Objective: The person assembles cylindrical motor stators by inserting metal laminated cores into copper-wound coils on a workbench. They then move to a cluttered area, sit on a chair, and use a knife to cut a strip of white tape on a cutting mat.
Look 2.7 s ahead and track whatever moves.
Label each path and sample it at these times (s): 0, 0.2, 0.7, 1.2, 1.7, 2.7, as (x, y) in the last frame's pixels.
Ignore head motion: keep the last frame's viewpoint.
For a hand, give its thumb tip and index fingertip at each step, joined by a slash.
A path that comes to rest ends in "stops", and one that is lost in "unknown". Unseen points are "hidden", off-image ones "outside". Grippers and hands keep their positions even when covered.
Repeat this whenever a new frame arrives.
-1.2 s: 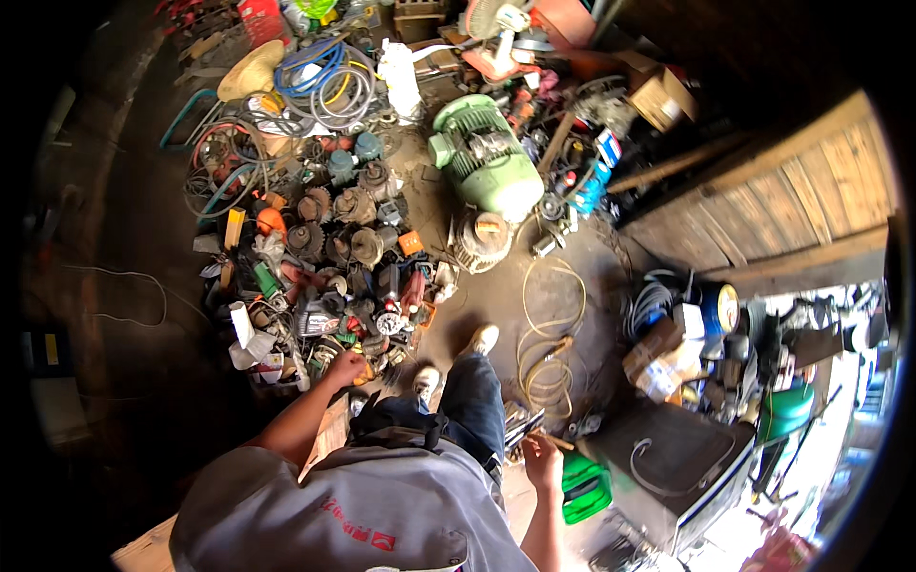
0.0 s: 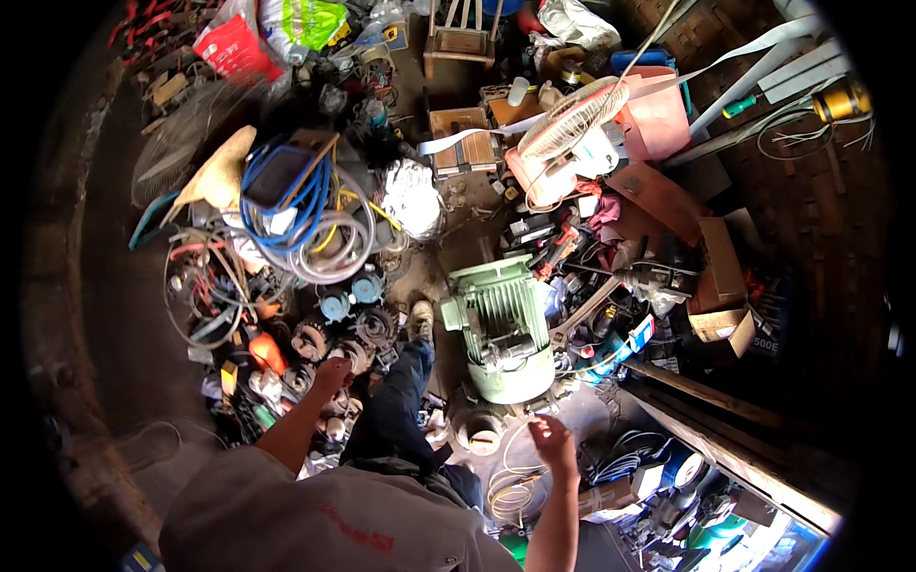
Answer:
small thin tan strip: (537, 418) (545, 379) (590, 290) (628, 192) (542, 106) (470, 75)
left hand: (348, 362)/(351, 368) (327, 346)/(328, 351) (352, 294)/(352, 296) (386, 270)/(384, 271) (446, 138)/(447, 124) (390, 44)/(391, 50)
right hand: (533, 428)/(537, 420) (543, 382)/(547, 377) (631, 401)/(636, 403) (629, 197)/(630, 191) (546, 109)/(542, 104) (469, 70)/(476, 81)

